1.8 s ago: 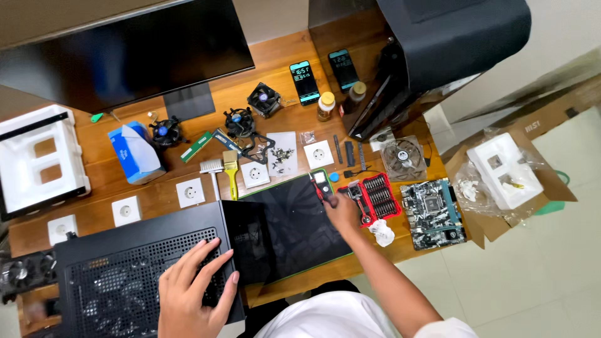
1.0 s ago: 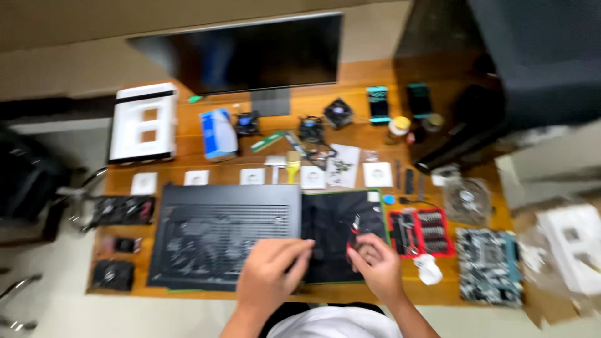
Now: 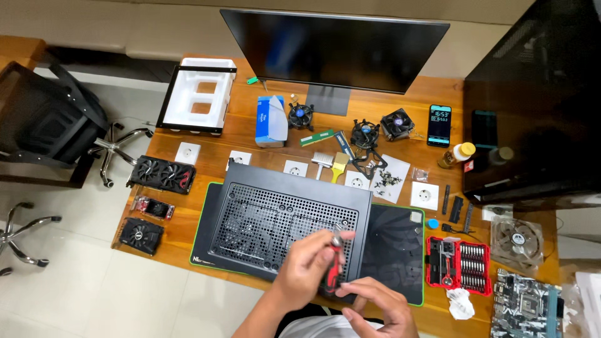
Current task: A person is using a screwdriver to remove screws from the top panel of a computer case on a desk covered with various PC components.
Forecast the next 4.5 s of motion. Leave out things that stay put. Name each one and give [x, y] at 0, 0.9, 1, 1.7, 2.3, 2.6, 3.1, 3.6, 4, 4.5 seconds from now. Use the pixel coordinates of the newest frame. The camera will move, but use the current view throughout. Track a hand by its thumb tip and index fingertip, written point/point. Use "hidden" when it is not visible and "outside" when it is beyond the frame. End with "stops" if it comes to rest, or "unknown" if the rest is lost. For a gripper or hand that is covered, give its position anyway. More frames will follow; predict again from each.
red and black screwdriver: [334, 265] [325, 246] [323, 243] [319, 238] [326, 239] [329, 241] [328, 241] [338, 239] [337, 239] [342, 239]
left hand: [331, 250]/[344, 259] [320, 244]/[334, 240] [321, 242]/[332, 239] [320, 234]/[326, 233] [325, 233]/[333, 235] [327, 236]/[336, 236] [327, 236]/[336, 237] [336, 240]/[348, 238] stops
right hand: [342, 308]/[340, 286] [396, 273]/[395, 270] [417, 277]/[417, 274] [474, 257]/[470, 256] [472, 253]/[467, 253] [472, 252]/[469, 253] [463, 248]/[473, 258] [457, 243]/[454, 254] [460, 247]/[457, 256] [459, 248]/[460, 245]

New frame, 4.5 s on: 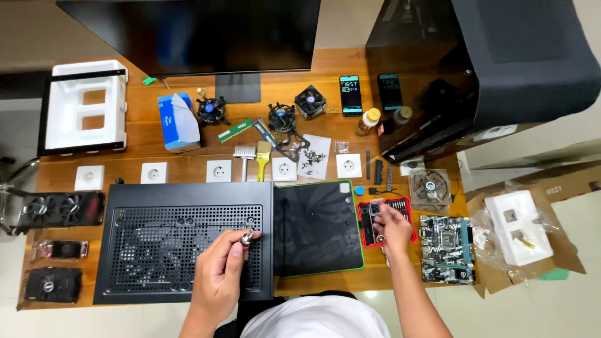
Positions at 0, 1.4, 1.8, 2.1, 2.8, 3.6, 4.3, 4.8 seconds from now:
red and black screwdriver: [245, 241] [239, 265] [252, 267] [239, 266] [251, 265] [293, 233] [284, 235] [256, 210]
silver screwdriver bit: [377, 214] [279, 255] [275, 265] [263, 258] [261, 243] [256, 221] [250, 221] [244, 219]
left hand: [238, 245]/[257, 238] [249, 268]/[261, 252] [253, 272]/[267, 258] [239, 272]/[258, 255] [223, 280]/[241, 257] [213, 255]/[222, 242] stops
right hand: [382, 209]/[383, 206] [286, 258]/[287, 254] [276, 264]/[279, 264] [264, 261]/[266, 251] [253, 283]/[260, 257] [292, 244]/[293, 224] [280, 242]/[280, 224] [247, 213]/[268, 215]

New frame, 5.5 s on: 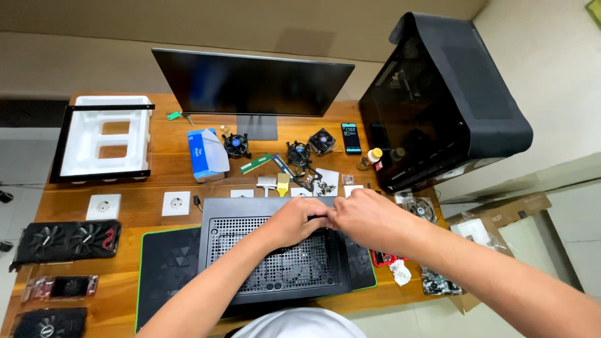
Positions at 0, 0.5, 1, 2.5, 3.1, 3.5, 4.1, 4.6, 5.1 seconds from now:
left hand: [333, 223]/[333, 227] [332, 223]/[333, 228] [335, 226]/[339, 217] [334, 227]/[340, 215] [333, 228]/[341, 221] stops
right hand: [346, 221]/[349, 222] [338, 221]/[343, 221] [340, 221]/[338, 217] [353, 225]/[356, 224] [351, 224]/[344, 228] [355, 234]/[349, 225] [351, 227]/[346, 230] [346, 232]/[349, 234] [347, 234]/[350, 234]

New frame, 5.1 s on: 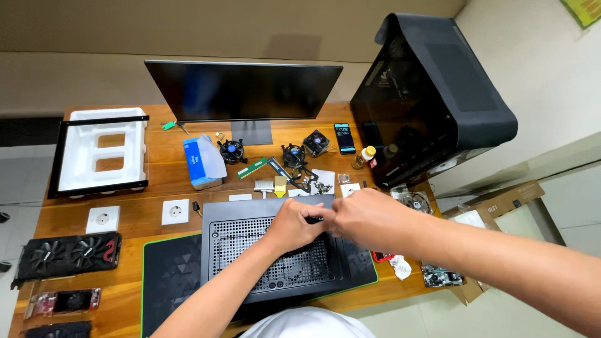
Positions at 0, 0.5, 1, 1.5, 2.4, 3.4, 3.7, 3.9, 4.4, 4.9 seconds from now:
red and black screwdriver: [332, 216] [332, 216] [332, 218] [330, 217] [334, 215] [327, 203] [320, 197] [317, 195] [312, 193] [301, 195]
small case screw: hidden hidden hidden hidden hidden hidden hidden [322, 225] [322, 225] [335, 227]
left hand: [334, 223]/[338, 217] [335, 226]/[340, 225] [338, 229]/[336, 214] [335, 226]/[335, 216] [339, 229]/[334, 216] [333, 220]/[330, 210] [331, 216]/[326, 204] [330, 214]/[324, 203] [325, 208]/[319, 196] [315, 211]/[312, 196]
right hand: [344, 228]/[346, 227] [348, 225]/[348, 227] [344, 230]/[348, 229] [344, 223]/[340, 228] [352, 225]/[345, 221] [347, 208]/[334, 192] [335, 226]/[332, 214] [328, 229]/[327, 222] [324, 227]/[323, 225] [337, 232]/[336, 226]

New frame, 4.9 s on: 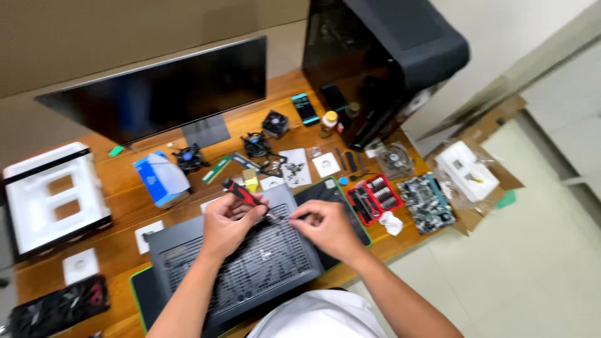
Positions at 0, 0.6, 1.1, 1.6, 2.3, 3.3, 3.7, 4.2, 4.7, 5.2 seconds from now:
red and black screwdriver: [245, 196] [242, 193] [233, 193] [228, 194] [249, 190] [301, 241] [302, 247] [293, 272] [300, 265] [305, 268]
silver screwdriver bit: [273, 220] [274, 217] [266, 208] [262, 211] [274, 216] hidden hidden hidden hidden hidden
small case screw: [290, 220] [276, 236] [366, 205] [364, 194] hidden hidden hidden hidden hidden hidden
left hand: [265, 208]/[259, 193] [262, 205]/[255, 190] [248, 201]/[247, 191] [242, 202]/[239, 192] [262, 202]/[264, 185] [301, 263]/[300, 259] [301, 269]/[304, 261] [291, 278]/[293, 277] [297, 284]/[299, 267] [301, 272]/[306, 271]
right hand: [294, 223]/[291, 218] [279, 237]/[279, 237] [365, 206]/[365, 204] [362, 195]/[362, 194] [369, 192]/[369, 187] [300, 251]/[295, 232] [300, 258]/[295, 237] [286, 286]/[275, 261] [291, 274]/[290, 262] [296, 278]/[293, 274]

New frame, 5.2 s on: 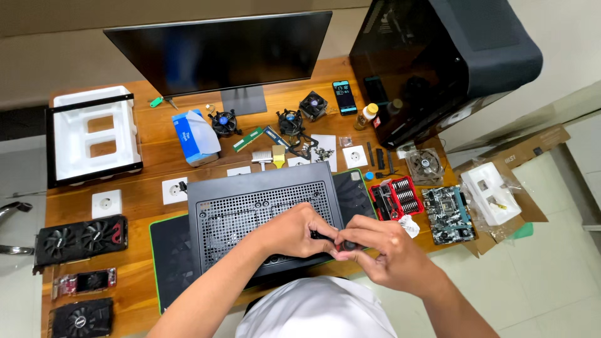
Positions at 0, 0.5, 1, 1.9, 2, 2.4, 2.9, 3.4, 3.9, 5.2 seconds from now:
red and black screwdriver: [346, 245] [343, 246] [338, 244] [337, 241] [335, 242] [343, 241] [340, 246] [335, 242] [335, 245] [332, 230]
left hand: [336, 249]/[341, 249] [346, 260]/[342, 249] [335, 253]/[346, 251] [340, 257]/[343, 251] [338, 255]/[342, 247] [335, 257]/[343, 240] [342, 264]/[341, 247] [341, 262]/[338, 249] [339, 256]/[335, 245] [338, 254]/[328, 236]
right hand: [340, 251]/[336, 247] [339, 258]/[348, 245] [360, 266]/[352, 266] [367, 262]/[352, 259] [336, 259]/[338, 244] [376, 255]/[351, 252] [341, 256]/[348, 247] [342, 260]/[333, 257] [373, 256]/[330, 260] [329, 247]/[337, 247]

